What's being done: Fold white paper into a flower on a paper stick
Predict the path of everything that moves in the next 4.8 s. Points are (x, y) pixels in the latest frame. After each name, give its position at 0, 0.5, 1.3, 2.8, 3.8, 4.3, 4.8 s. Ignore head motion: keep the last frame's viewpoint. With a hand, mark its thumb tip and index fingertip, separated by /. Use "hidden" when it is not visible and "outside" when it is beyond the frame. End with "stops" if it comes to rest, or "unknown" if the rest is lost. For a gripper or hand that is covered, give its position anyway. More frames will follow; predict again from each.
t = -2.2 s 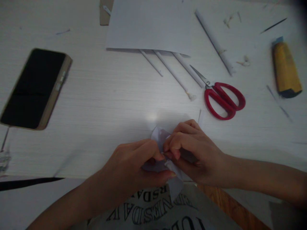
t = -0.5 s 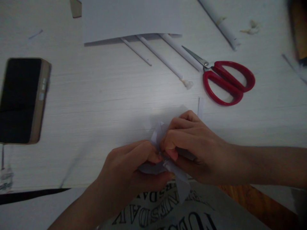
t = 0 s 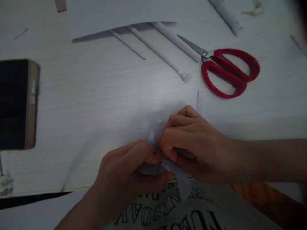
left hand: (162, 170)/(155, 164) (164, 171)/(154, 164) (169, 172)/(157, 164) (168, 175)/(155, 161) (167, 175)/(162, 156) (169, 178)/(163, 156) (172, 177)/(166, 154)
right hand: (169, 153)/(173, 158) (170, 153)/(175, 159) (169, 152)/(173, 158) (169, 153)/(172, 157) (176, 152)/(171, 154) (179, 154)/(172, 156) (180, 153)/(174, 156)

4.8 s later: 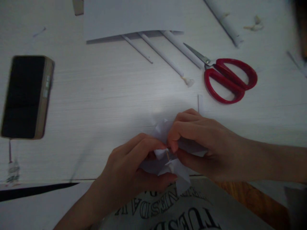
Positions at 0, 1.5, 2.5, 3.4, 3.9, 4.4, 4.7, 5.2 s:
white folded paper flower: (169, 157) (167, 154) (173, 153) (174, 152) (168, 151) (168, 151) (169, 151) (172, 149)
left hand: (172, 173)/(168, 151) (170, 172)/(162, 155) (170, 169)/(164, 153) (168, 167)/(163, 155) (165, 165)/(162, 153) (154, 154)/(164, 151) (157, 151)/(166, 147) (161, 150)/(169, 147)
right hand: (180, 151)/(175, 153) (188, 179)/(182, 173) (221, 151)/(211, 160) (217, 175)/(207, 170) (189, 180)/(176, 170) (193, 179)/(183, 171) (190, 178)/(187, 173) (190, 176)/(191, 173)

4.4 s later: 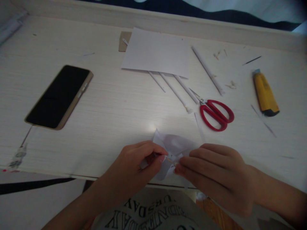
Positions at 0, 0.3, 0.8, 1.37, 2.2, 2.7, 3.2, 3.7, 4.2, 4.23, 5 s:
white folded paper flower: (171, 158) (172, 158) (173, 157) (174, 158) (174, 161) (172, 155) (174, 149) (173, 151) (175, 155) (175, 155) (176, 157)
left hand: (159, 159)/(167, 158) (162, 156)/(169, 155) (165, 157)/(171, 156) (167, 162)/(175, 160) (167, 163)/(174, 159) (165, 158)/(171, 156) (165, 156)/(170, 153) (163, 154)/(169, 151) (167, 156)/(173, 152) (167, 157)/(173, 153) (180, 175)/(175, 160)
right hand: (189, 179)/(181, 174) (187, 180)/(184, 177) (186, 181)/(187, 178) (179, 181)/(183, 168) (177, 189)/(177, 164) (177, 184)/(180, 165) (197, 174)/(184, 151) (191, 169)/(180, 163) (188, 174)/(180, 168) (188, 175)/(180, 168) (187, 175)/(186, 166)

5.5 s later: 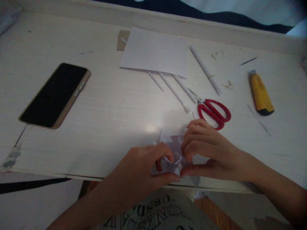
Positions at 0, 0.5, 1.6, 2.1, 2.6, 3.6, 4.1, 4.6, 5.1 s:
white folded paper flower: (176, 158) (176, 158) (146, 138) (159, 141) (166, 140) stops
left hand: (176, 179)/(171, 165) (168, 160)/(174, 158) (139, 122)/(148, 116) (162, 128)/(165, 125) (166, 124)/(167, 124) (163, 132)/(171, 131) (163, 134)/(171, 135) (163, 134)/(168, 133) (162, 133)/(159, 133)
right hand: (184, 175)/(188, 163) (191, 186)/(180, 161) (162, 150)/(153, 143) (168, 148)/(164, 138) (172, 149)/(171, 138) (172, 151)/(170, 142) (172, 152)/(171, 141) (171, 152)/(170, 137) (171, 152)/(170, 136)

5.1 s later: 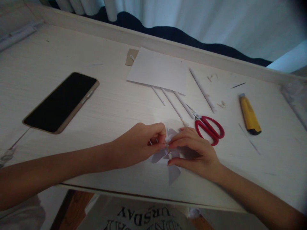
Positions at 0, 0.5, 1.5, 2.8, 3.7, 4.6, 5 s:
left hand: (162, 146)/(160, 146) (162, 146)/(160, 149) (165, 147)/(169, 141) (164, 145)/(168, 147) stops
right hand: (170, 165)/(170, 150) (169, 166)/(170, 152) (170, 163)/(170, 152) (172, 164)/(168, 156) (170, 166)/(170, 154) stops

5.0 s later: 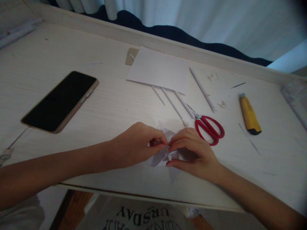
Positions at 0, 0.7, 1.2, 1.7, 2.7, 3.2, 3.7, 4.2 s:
left hand: (162, 146)/(166, 148) (161, 144)/(166, 147) (162, 144)/(165, 147) (161, 145)/(166, 146) (164, 146)/(169, 150) (168, 152)/(172, 150) stops
right hand: (169, 165)/(169, 152) (181, 164)/(170, 149) (176, 161)/(170, 150) (174, 165)/(172, 155) stops

